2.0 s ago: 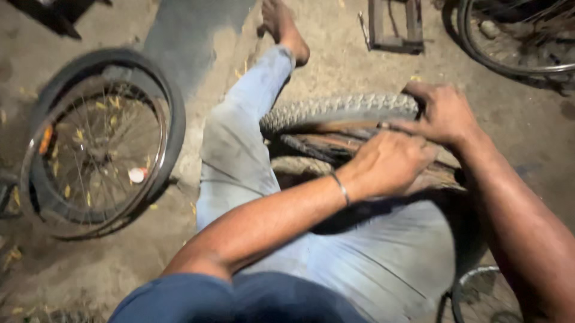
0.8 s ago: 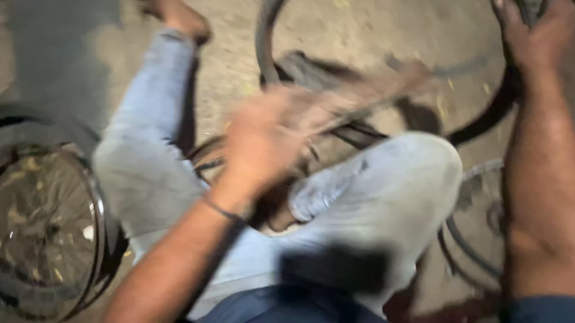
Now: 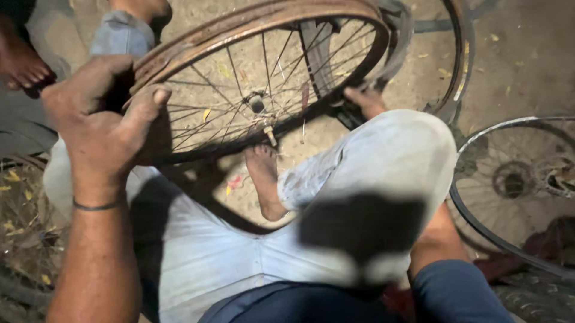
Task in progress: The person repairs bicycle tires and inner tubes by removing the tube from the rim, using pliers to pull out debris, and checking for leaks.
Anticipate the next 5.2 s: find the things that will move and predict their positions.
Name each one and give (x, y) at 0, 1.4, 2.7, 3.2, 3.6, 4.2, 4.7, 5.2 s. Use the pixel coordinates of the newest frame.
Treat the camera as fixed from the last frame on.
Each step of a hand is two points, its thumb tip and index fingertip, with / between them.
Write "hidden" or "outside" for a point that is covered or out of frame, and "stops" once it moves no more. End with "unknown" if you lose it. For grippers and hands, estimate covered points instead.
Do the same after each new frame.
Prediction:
rusty spoked bicycle wheel: (259, 94) (204, 115) (213, 107) (212, 109) (218, 104) (219, 100) (260, 81) (243, 87)
gray rubber inner tube: (382, 58) (340, 74) (347, 74) (348, 72) (354, 73) (355, 71) (369, 69) (377, 81)
left hand: (166, 89)/(145, 73) (306, 131)/(313, 129) (317, 121)/(332, 130) (316, 119)/(321, 133) (317, 122)/(320, 132) (284, 120)/(287, 110) (316, 111)/(330, 108) (333, 113)/(339, 130)
right hand: (359, 98)/(368, 86) (312, 135)/(335, 94) (334, 126)/(355, 121) (333, 127)/(348, 115) (326, 138)/(345, 102) (327, 120)/(354, 96) (328, 126)/(348, 117) (347, 133)/(375, 117)

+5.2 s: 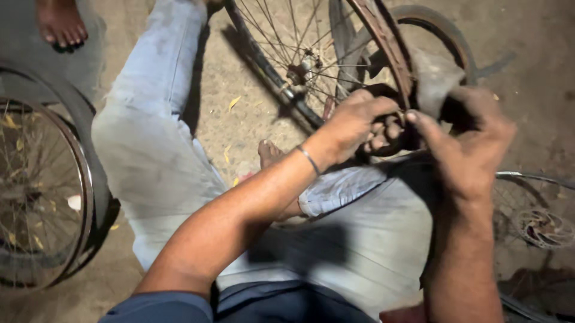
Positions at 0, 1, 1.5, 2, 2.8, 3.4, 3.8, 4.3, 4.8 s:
rusty spoked bicycle wheel: (319, 63) (306, 66) (333, 71) (322, 103) (301, 123) (301, 146) (342, 152) (343, 139) (290, 149)
gray rubber inner tube: (433, 81) (430, 63) (433, 76) (431, 87) (440, 101) (370, 129) (370, 173) (381, 157) (278, 123)
left hand: (394, 101)/(396, 118) (394, 87)/(396, 101) (388, 78)/(376, 76) outside (442, 139)/(423, 95) (354, 93)/(316, 101) (304, 146)/(263, 153) (335, 147)/(328, 60) (384, 159)/(401, 100)
right hand: (416, 115)/(443, 104) (418, 98)/(434, 95) (414, 104)/(454, 71) (434, 130)/(456, 88) (434, 115)/(444, 86) (411, 152)/(410, 119) (420, 168)/(437, 123) (414, 160)/(427, 121) (399, 154)/(421, 103)

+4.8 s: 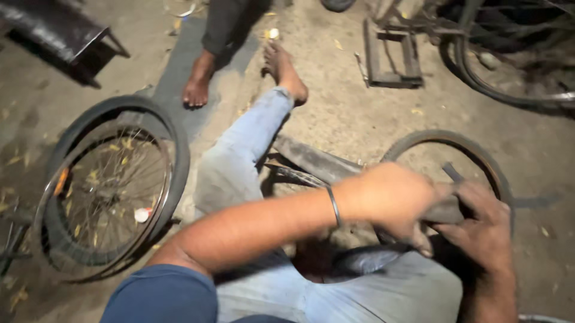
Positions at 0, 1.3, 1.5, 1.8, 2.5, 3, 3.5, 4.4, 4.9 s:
rusty spoked bicycle wheel: (346, 193) (368, 182) (372, 184) (378, 189) (385, 154) (373, 151) (379, 151) (384, 214) (364, 178)
gray rubber inner tube: (346, 172) (434, 195) (447, 194) (437, 218) (447, 186) (452, 159) (432, 179) (414, 214) (337, 164)
yellow-handled pliers: hidden hidden hidden hidden (345, 112) (343, 120) (399, 46) (486, 210) (476, 216)
left hand: (414, 215)/(433, 180) (427, 205)/(415, 187) (434, 213)/(420, 199) (402, 175)/(395, 164) (326, 107)/(326, 100) (336, 127)/(333, 125) (412, 78)/(402, 73) (416, 203)/(412, 194) (394, 108)/(384, 108)
right hand: (426, 221)/(446, 188) (459, 174)/(471, 152) (476, 174)/(482, 154) (463, 178)/(479, 148) (460, 150)/(472, 135) (451, 152)/(466, 143) (459, 142)/(467, 118) (521, 199)/(502, 191) (487, 201)/(480, 200)

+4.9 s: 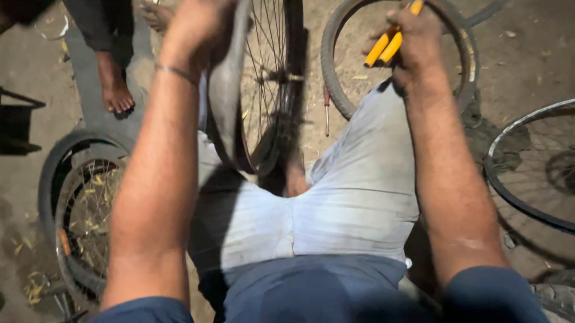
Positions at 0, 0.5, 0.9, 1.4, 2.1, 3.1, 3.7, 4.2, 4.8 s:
rusty spoked bicycle wheel: (265, 76) (265, 73) (271, 75) (259, 73) (270, 59) (240, 86) (271, 89) (251, 99) (237, 59)
gray rubber inner tube: (229, 81) (218, 102) (195, 100) (177, 91) (204, 43) (209, 28) (238, 38) (228, 52) (208, 6)
yellow-handled pliers: (394, 38) (389, 34) (375, 42) (287, 93) (240, 84) (249, 74) (247, 98) (257, 97) (234, 91)
left hand: outside (243, 18)/(222, 0) (212, 24)/(205, 22) (175, 40)/(175, 44) (203, 59)/(195, 44) (216, 60)/(197, 28) (238, 44)/(217, 19) (238, 59)/(220, 43) (215, 56)/(186, 22)
right hand: (392, 13)/(390, 18) (386, 27)/(389, 9) (365, 37)/(368, 22) (279, 110)/(278, 115) (254, 96)/(239, 104) (257, 63)/(241, 101) (244, 128)/(241, 124) (257, 118)/(256, 121) (255, 104)/(239, 112)

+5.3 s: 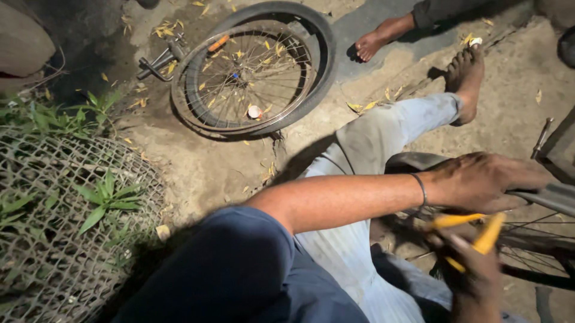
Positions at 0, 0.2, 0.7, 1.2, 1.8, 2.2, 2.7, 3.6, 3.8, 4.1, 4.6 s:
rusty spoked bicycle wheel: (503, 229) (506, 234) (511, 237) (528, 238) (510, 229) (518, 232) (531, 241) (521, 234) (520, 235) (517, 232) (522, 239)
gray rubber inner tube: (544, 196) (549, 197) (556, 204) (574, 209) (549, 204) (559, 202) outside (568, 199) (567, 199) (562, 198) (568, 207)
yellow-handled pliers: (476, 231) (470, 230) (497, 248) (494, 240) (485, 234) (493, 237) (487, 239) (495, 232) (497, 235) (506, 237) (465, 232)
left hand: (510, 202)/(536, 180) (516, 204)/(546, 180) (515, 207)/(547, 182) (502, 205)/(530, 181) (502, 207)/(541, 179) (502, 206)/(543, 178) (503, 212)/(537, 185) (511, 204)/(542, 180) (506, 207)/(541, 178) (506, 210)/(534, 187) (510, 211)/(531, 191)
right hand: (455, 238)/(445, 232) (441, 229)/(443, 217) (512, 266)/(470, 238) (489, 268)/(454, 237) (484, 263)/(454, 236) (492, 271)/(458, 239) (502, 282)/(465, 244) (483, 262)/(480, 228) (496, 269)/(480, 227) (539, 268)/(495, 235) (445, 237)/(442, 218)

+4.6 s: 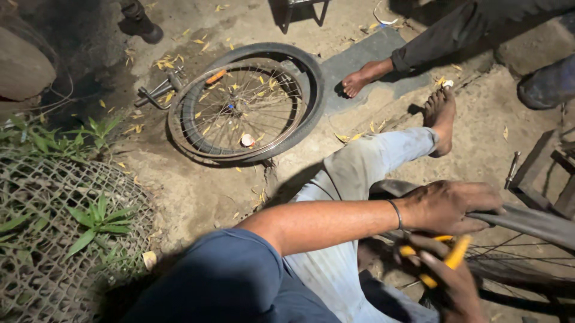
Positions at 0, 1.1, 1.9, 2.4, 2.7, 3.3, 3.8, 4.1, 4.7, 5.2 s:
rusty spoked bicycle wheel: (494, 256) (492, 263) (493, 261) (494, 259) (486, 262) (490, 267) (490, 266) (492, 270) (476, 247) (471, 278)
gray rubber inner tube: (530, 224) (527, 240) (528, 238) (532, 240) (524, 236) (531, 240) (531, 243) (535, 242) (542, 223) outside
yellow-handled pliers: (445, 251) (483, 272) (475, 270) (436, 259) (489, 273) (432, 256) (460, 270) (432, 255) (539, 297) outside
left hand: (481, 230)/(498, 210) (474, 238)/(495, 221) (480, 237)/(496, 220) (479, 234)/(497, 218) (479, 237)/(497, 220) (478, 241)/(496, 226) (481, 240)/(498, 225) (477, 241)/(497, 225) (521, 211)/(504, 210) (509, 314)/(500, 315)
right hand: (426, 256)/(423, 238) (425, 262)/(415, 246) (424, 266)/(412, 248) (412, 260)/(406, 245) (414, 263)/(406, 245) (420, 268)/(410, 249) (437, 277)/(420, 255) (409, 259)/(406, 239) (490, 282)/(503, 256) outside

